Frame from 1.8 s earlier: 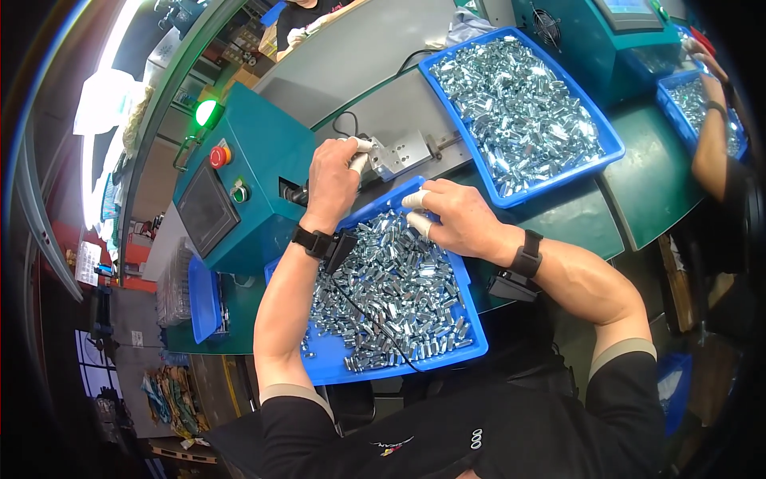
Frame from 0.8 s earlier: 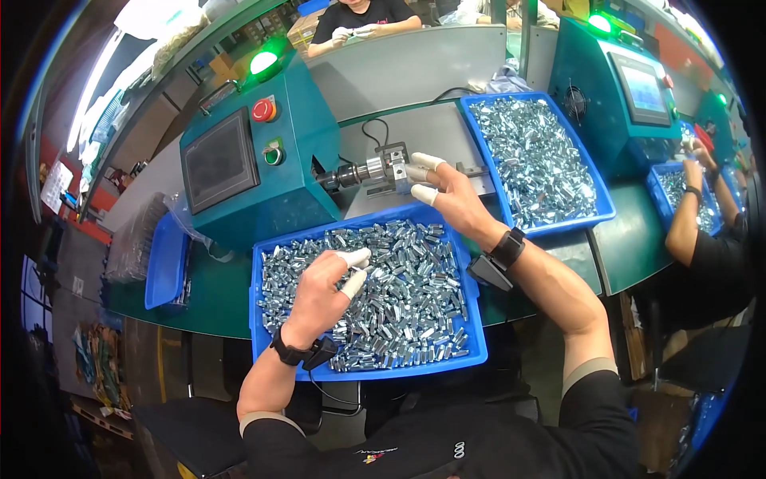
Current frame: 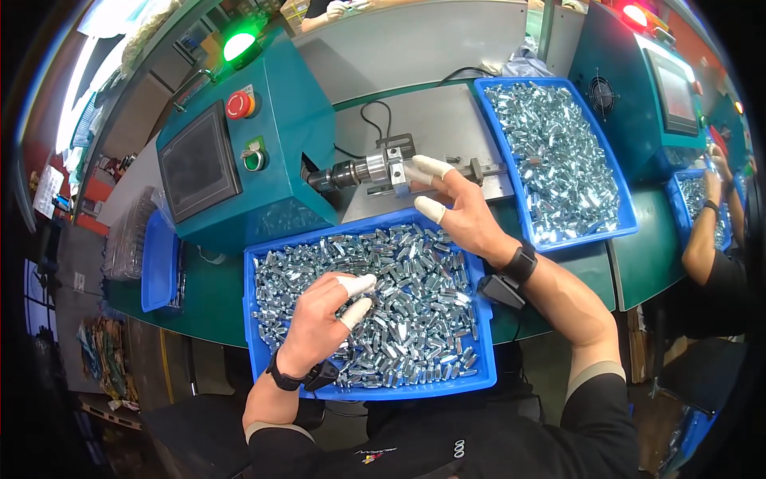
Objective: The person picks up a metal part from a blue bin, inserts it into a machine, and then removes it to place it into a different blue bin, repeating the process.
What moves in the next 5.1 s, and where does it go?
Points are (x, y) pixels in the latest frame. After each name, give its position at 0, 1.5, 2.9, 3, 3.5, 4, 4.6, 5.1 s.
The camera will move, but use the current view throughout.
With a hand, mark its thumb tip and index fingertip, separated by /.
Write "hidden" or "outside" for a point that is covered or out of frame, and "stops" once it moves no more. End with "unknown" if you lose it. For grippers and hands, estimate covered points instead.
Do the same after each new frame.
sliding metal fixture block: (397, 172) (418, 162) (418, 162) (418, 162) (418, 162) (418, 162) (406, 166) (399, 171)
small silver metal part: (371, 291) (379, 279) (387, 251) (390, 221) (416, 151) (408, 153) (400, 152) (391, 160)
left hand: (365, 303)/(372, 280) (375, 292)/(376, 273) (378, 260)/(387, 244) (385, 229)/(392, 212) (411, 153)/(410, 143) (400, 162)/(407, 150) (366, 255)/(372, 234) (356, 293)/(359, 274)
right hand: (418, 205)/(416, 159) (419, 140)/(429, 124) (443, 226)/(447, 201) (443, 229)/(447, 205) (442, 241)/(443, 220) (439, 243)/(441, 225) (424, 195)/(427, 145) (418, 207)/(417, 157)

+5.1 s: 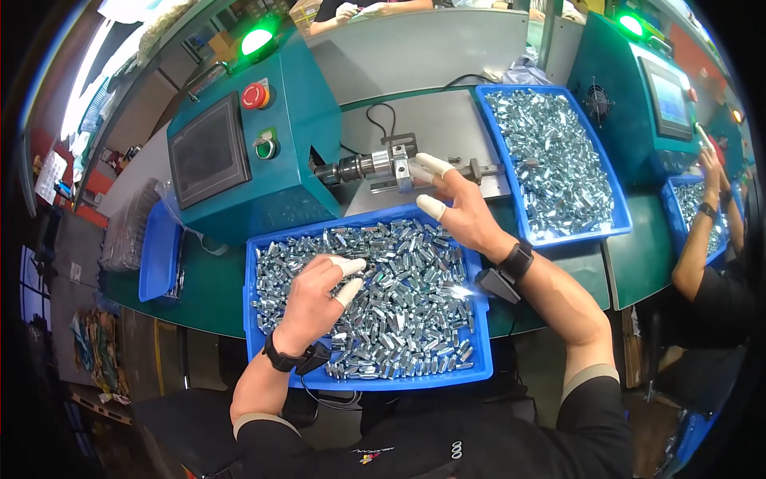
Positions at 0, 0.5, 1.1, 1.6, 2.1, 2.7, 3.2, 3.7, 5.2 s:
sliding metal fixture block: (402, 168) (402, 167) (429, 162) (430, 166) (430, 166) (430, 166) (430, 166) (430, 166) (403, 169)
small silver metal part: (395, 157) (395, 156) (423, 148) (431, 137) hidden hidden hidden hidden hidden
small silver metal part: hidden hidden hidden hidden (403, 323) (385, 307) (411, 159) (414, 152) (396, 156)
left hand: (356, 283)/(360, 265) (362, 293)/(367, 274) (389, 318)/(398, 297) (400, 331)/(406, 322) (396, 330)/(403, 320) (378, 307)/(382, 300) (400, 166)/(406, 155) (408, 153)/(412, 144) (362, 293)/(368, 273)
right hand: (419, 202)/(420, 156) (420, 206)/(422, 157) (434, 177)/(447, 139) (420, 135)/(445, 107) (416, 138)/(428, 123) (519, 165)/(530, 145) (445, 249)/(448, 227) (447, 250)/(449, 233) (422, 201)/(421, 153)

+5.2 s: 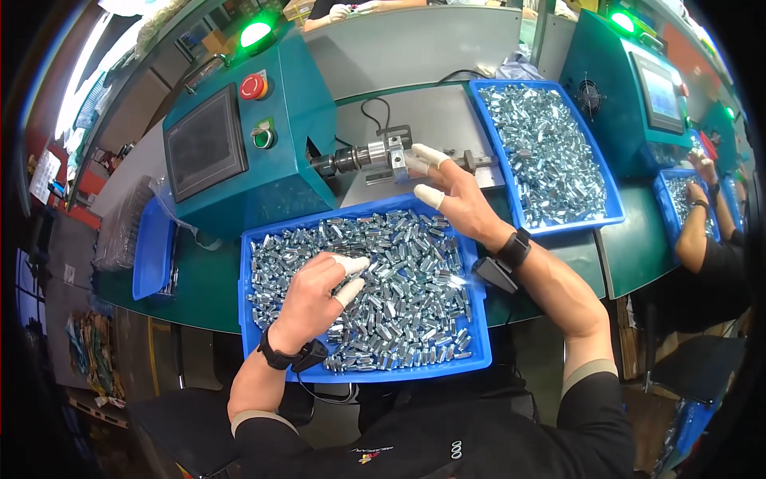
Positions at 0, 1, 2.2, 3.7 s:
sliding metal fixture block: (397, 159) (397, 158) (424, 155) (424, 155)
left hand: (358, 283)/(364, 263) (360, 292)/(365, 272) (345, 261)/(346, 245) (338, 254)/(343, 245)
right hand: (417, 191)/(415, 145) (417, 197)/(419, 145) (485, 130)/(493, 102) (434, 225)/(435, 195)

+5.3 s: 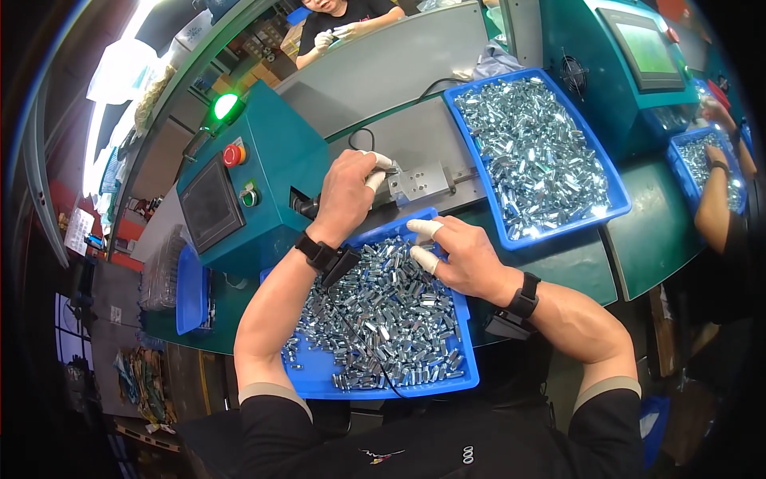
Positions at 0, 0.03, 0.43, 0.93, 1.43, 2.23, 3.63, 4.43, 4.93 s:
sliding metal fixture block: (397, 186) (397, 186) (397, 186) (397, 186) (397, 186) (397, 186) (397, 186) (373, 192) (376, 193)
small silver metal part: (390, 171) (390, 172) (386, 174) (387, 173) (387, 173) (387, 173) (387, 173) (367, 182) (371, 185)
small silver metal part: hidden hidden hidden hidden hidden hidden (371, 304) (377, 316) (377, 323)
left hand: (380, 177)/(385, 166) (381, 177)/(386, 166) (382, 181)/(387, 171) (377, 228)/(381, 209) (292, 317)/(283, 298) (324, 319)/(309, 300) (368, 318)/(369, 291) (372, 329)/(373, 302) (374, 334)/(375, 311)
right hand: (414, 253)/(409, 225) (414, 253)/(409, 226) (415, 251)/(412, 226) (418, 247)/(416, 221) (428, 236)/(422, 212) (427, 237)/(419, 212) (423, 218)/(425, 166) (403, 230)/(397, 185) (406, 234)/(401, 190)

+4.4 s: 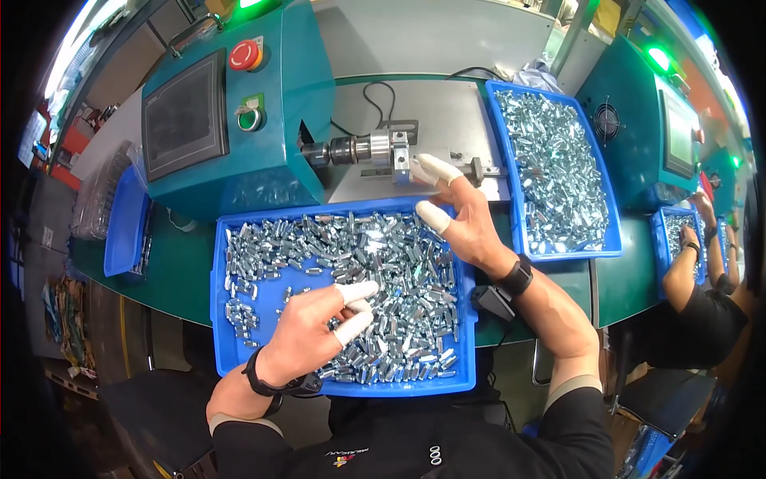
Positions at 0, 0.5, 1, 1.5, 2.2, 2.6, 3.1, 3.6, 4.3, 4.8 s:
sliding metal fixture block: (401, 157) (399, 159) (424, 157) stops
small silver metal part: (394, 144) (392, 147) (418, 144) (418, 149) (426, 130) hidden hidden hidden hidden hidden
small silver metal part: (372, 302) (368, 309) (368, 298) (373, 306) (375, 295) (361, 274) (370, 262) (426, 158) (416, 140) (415, 139)
left hand: (363, 316)/(371, 285) (363, 321)/(369, 295) (363, 312)/(369, 283) (367, 317)/(372, 290) (366, 307)/(373, 283) (357, 285)/(361, 262) (363, 275)/(375, 256) (415, 172)/(421, 158) (410, 141)/(414, 134) (407, 140)/(412, 132)
right hand: (419, 209)/(422, 157) (417, 214)/(421, 163) (430, 198)/(443, 150) (434, 190)/(447, 148) (428, 134)/(437, 109) (530, 148)/(543, 116) (460, 232)/(467, 198) (453, 243)/(461, 215) (445, 245)/(456, 221) unknown

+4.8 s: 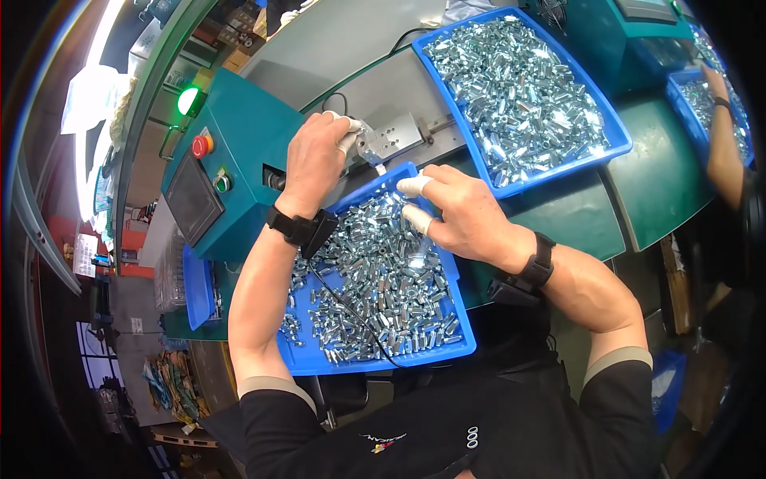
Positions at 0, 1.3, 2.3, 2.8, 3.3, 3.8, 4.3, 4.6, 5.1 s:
sliding metal fixture block: (371, 145) (346, 153) (358, 148) (368, 147) stops
small silver metal part: (360, 132) (338, 143) (354, 136) (369, 125) hidden hidden hidden hidden hidden
small silver metal part: hidden hidden hidden hidden (370, 254) (354, 254) (356, 131) stops
left hand: (353, 136)/(354, 127) (339, 272)/(332, 254) (343, 275)/(338, 254) (347, 264)/(343, 245) (368, 264)/(361, 255) (352, 263)/(349, 254) (345, 137)/(343, 124) (353, 134)/(352, 123) (349, 133)/(350, 121)

